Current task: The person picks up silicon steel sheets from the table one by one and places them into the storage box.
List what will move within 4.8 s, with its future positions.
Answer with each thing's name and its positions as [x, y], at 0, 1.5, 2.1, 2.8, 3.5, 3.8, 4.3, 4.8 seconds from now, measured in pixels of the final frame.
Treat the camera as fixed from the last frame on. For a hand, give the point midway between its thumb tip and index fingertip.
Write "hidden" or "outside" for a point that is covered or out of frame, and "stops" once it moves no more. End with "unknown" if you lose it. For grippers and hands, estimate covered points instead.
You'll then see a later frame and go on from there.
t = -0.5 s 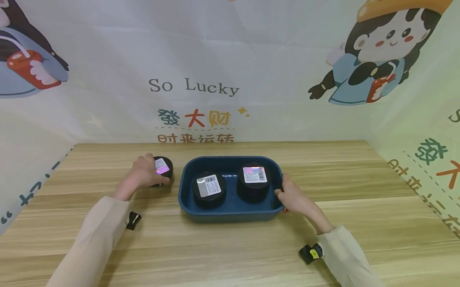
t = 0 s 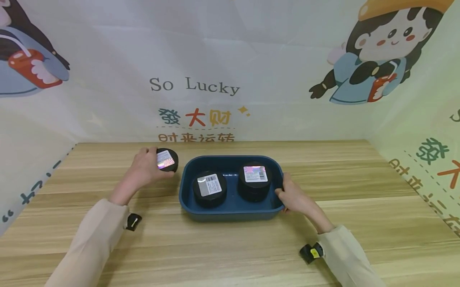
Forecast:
round black disc with shiny label: [166, 161] [196, 164] [205, 173] [208, 178] [211, 179] [212, 180] [212, 181] hidden
left hand: [164, 160] [196, 163] [205, 170] [207, 175] [209, 176] [211, 176] [212, 178] unknown

